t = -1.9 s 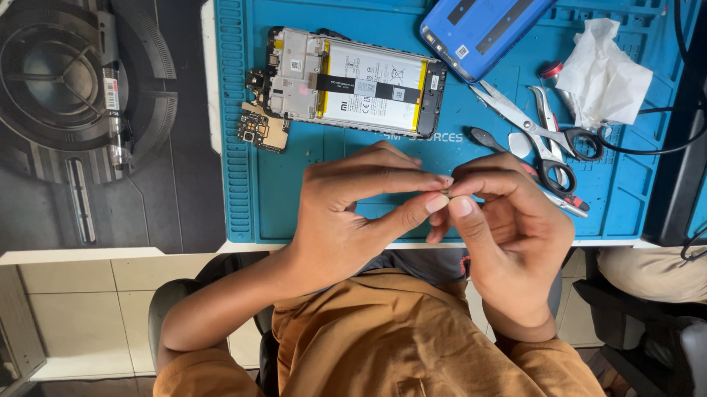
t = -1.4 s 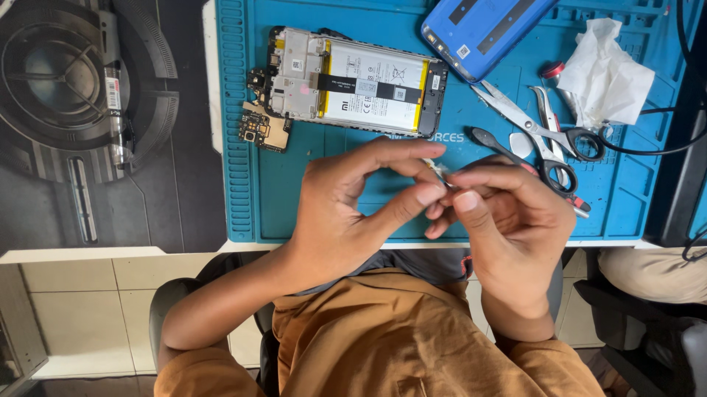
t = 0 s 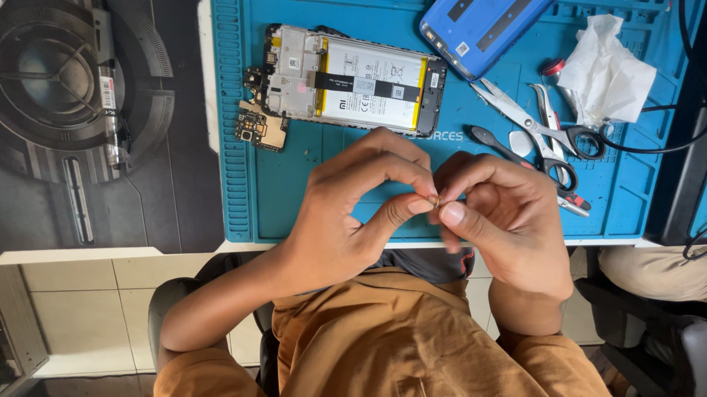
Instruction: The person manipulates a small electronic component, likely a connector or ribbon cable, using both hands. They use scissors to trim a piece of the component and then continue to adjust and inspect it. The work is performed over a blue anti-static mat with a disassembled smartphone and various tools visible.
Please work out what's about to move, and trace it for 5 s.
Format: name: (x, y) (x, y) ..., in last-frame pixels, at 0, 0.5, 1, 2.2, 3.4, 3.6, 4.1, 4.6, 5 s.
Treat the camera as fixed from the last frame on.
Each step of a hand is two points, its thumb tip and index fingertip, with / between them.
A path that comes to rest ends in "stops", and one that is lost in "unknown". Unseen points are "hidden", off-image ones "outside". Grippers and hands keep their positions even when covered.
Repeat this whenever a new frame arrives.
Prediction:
small black and gold ribbon cable: (437, 201) (438, 182) (433, 179) (437, 188) (439, 190) (441, 197) (446, 206) stops
black-handled scissors: (530, 126) (530, 126) (530, 126) (530, 126) (605, 193) (500, 249) (511, 237) (533, 234) (538, 233)
left hand: (431, 201)/(420, 193) (428, 193)/(422, 179) (424, 191)/(399, 160) (423, 198)/(382, 158) (417, 203)/(386, 157) (420, 210)/(388, 157) (425, 215)/(398, 171) (422, 214)/(407, 166) (422, 211)/(407, 165)
right hand: (447, 206)/(446, 201) (445, 191)/(449, 184) (443, 193)/(449, 185) (439, 194)/(455, 187) (585, 236)/(604, 183) (513, 277)/(523, 230) (541, 258)/(533, 221) (606, 249)/(576, 233) (591, 260)/(576, 234)

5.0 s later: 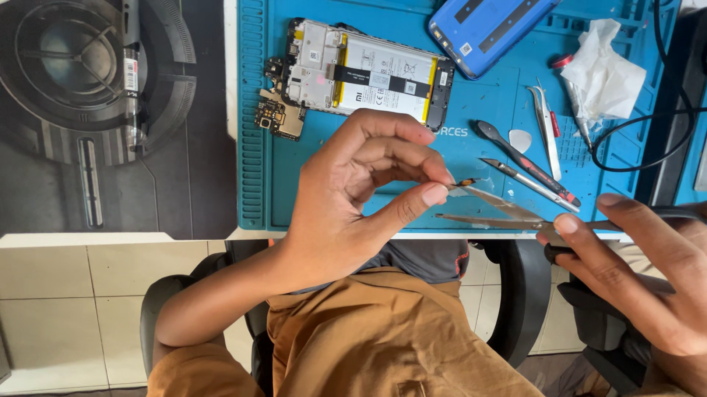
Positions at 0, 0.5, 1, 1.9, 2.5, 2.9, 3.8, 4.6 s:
black-handled scissors: (539, 225) (534, 229) (537, 235) (527, 225) (526, 231) (529, 233) (537, 236) (535, 241)
left hand: (437, 193)/(423, 147) (439, 193)/(422, 148) (443, 192)/(447, 181) (439, 190)/(434, 184) (439, 193)/(413, 151) (440, 195)/(416, 150) (438, 188)/(443, 180) (441, 204)/(446, 201)
right hand: (586, 253)/(573, 227) (567, 254)/(563, 224) (569, 263)/(562, 220) (568, 276)/(548, 213) (582, 279)/(541, 219) (575, 292)/(554, 226) (584, 283)/(567, 228) (600, 292)/(562, 237)

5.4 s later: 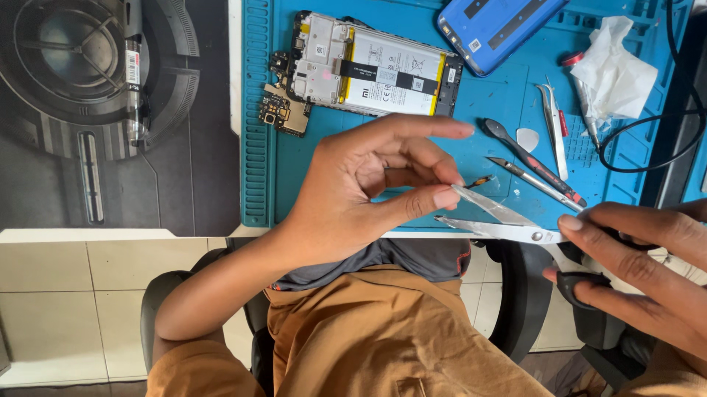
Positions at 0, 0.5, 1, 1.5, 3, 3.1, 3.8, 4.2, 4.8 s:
small black and gold ribbon cable: (475, 184) (475, 183) (475, 184) (474, 184) (456, 169) (456, 171) (466, 195) (460, 187) (459, 180)
black-handled scissors: (538, 235) (539, 235) (539, 234) (539, 232) (517, 136) (510, 137) (520, 125) stops
left hand: (449, 199)/(457, 139) (445, 202)/(449, 132) (445, 201)/(447, 136) (443, 201)/(444, 138) (434, 185)/(434, 137) (434, 189)/(431, 143) (444, 201)/(436, 165) (440, 198)/(431, 168) (436, 195)/(429, 167)
right hand: (600, 296)/(559, 233) (587, 293)/(558, 229) (586, 287)/(556, 227) (597, 288)/(557, 234) (543, 187)/(557, 180) (537, 189)/(544, 177) (471, 208)/(472, 200) (469, 197)/(470, 189) (464, 195)/(470, 182)

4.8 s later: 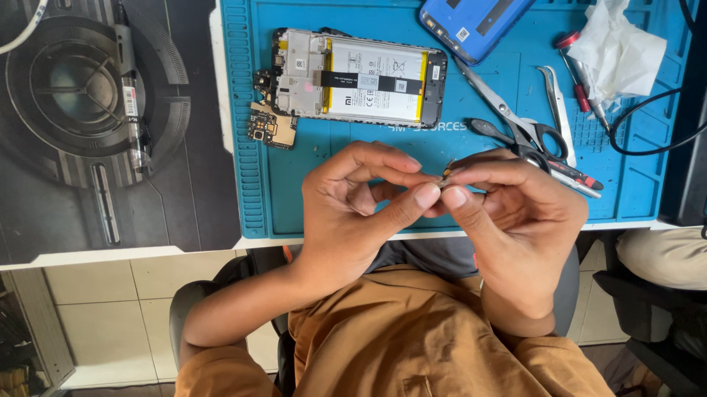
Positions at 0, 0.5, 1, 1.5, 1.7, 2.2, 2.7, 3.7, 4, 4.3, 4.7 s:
small black and gold ribbon cable: (445, 176) (442, 178) (438, 176) (438, 178) (435, 180) (433, 182) (425, 183) (440, 201) stops
left hand: (422, 195)/(412, 167) (422, 189)/(418, 158) (424, 188)/(416, 165) (423, 189)/(410, 169) (424, 189)/(408, 170) (424, 199)/(406, 163) (418, 190)/(394, 164) (437, 211)/(401, 183) (439, 213)/(433, 186) (429, 203)/(426, 196) (432, 204)/(428, 196)
right hand: (453, 191)/(459, 178) (449, 194)/(455, 173) (447, 195)/(453, 174) (447, 194)/(447, 180) (447, 193)/(444, 185) (443, 193)/(442, 184) (432, 205)/(473, 184) (443, 217)/(446, 201) (448, 222)/(449, 205) (446, 217)/(448, 205) (446, 216)/(448, 207)

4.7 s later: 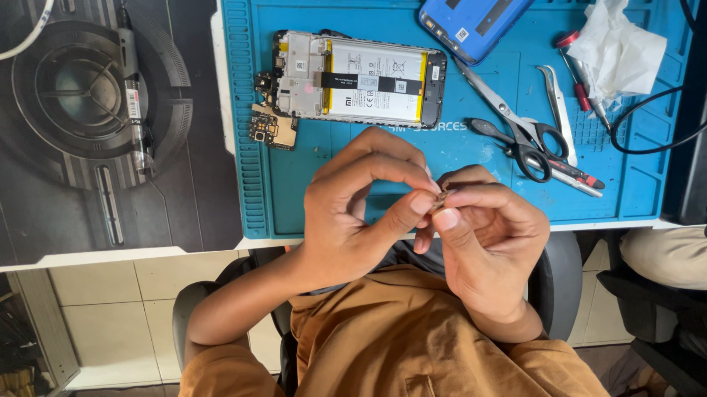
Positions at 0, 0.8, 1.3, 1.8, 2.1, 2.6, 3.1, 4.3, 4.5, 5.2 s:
small black and gold ribbon cable: (440, 198) (438, 202) (439, 197) (449, 183) (448, 181) (428, 182) (443, 173) (484, 208) (464, 195) (433, 190)
left hand: (429, 201)/(425, 194) (429, 207)/(421, 197) (431, 201)/(425, 188) (435, 202)/(425, 191) (443, 210)/(434, 179) (418, 183)/(418, 174) (411, 183)/(428, 165) (480, 218)/(467, 208) (458, 200)/(452, 201) (429, 195)/(427, 192)
right hand: (444, 214)/(445, 204) (441, 209)/(441, 207) (445, 202)/(439, 201) (451, 192)/(447, 192) (452, 190)/(451, 190) (469, 186)/(457, 163) (459, 182)/(455, 183) (507, 202)/(509, 187) (542, 163)/(551, 142) (545, 178)/(554, 119)

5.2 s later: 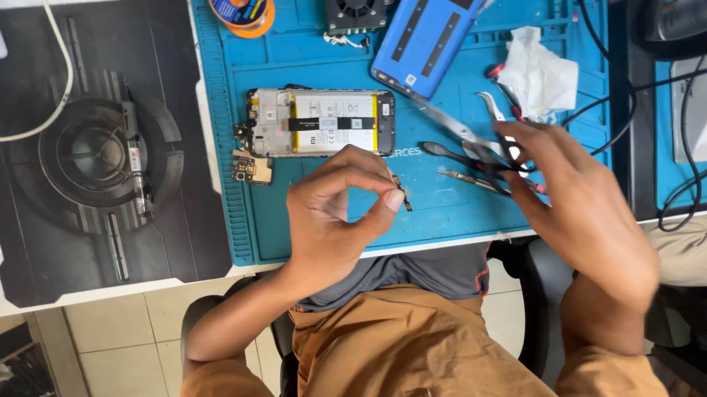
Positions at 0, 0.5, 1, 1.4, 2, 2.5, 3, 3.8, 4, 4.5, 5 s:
small black and gold ribbon cable: (402, 193) (401, 190) (403, 181) (405, 180) (401, 178) stops
black-handled scissors: (464, 132) (464, 234) (438, 227) (442, 223) (438, 219) (439, 219) (467, 203) (442, 222) (441, 222) (456, 215) (528, 139)
left hand: (400, 198)/(397, 195) (398, 198)/(395, 191) (399, 193)/(398, 186) (400, 191)/(397, 180) (399, 187)/(395, 179) stops
right hand: (509, 176)/(504, 125) (452, 282)/(465, 227) (437, 282)/(447, 223) (448, 258)/(457, 219) (442, 248)/(451, 217) (444, 243)/(452, 217) (455, 240)/(474, 196) (451, 249)/(460, 218) (450, 247)/(457, 218) (457, 244)/(467, 207) (526, 176)/(546, 174)

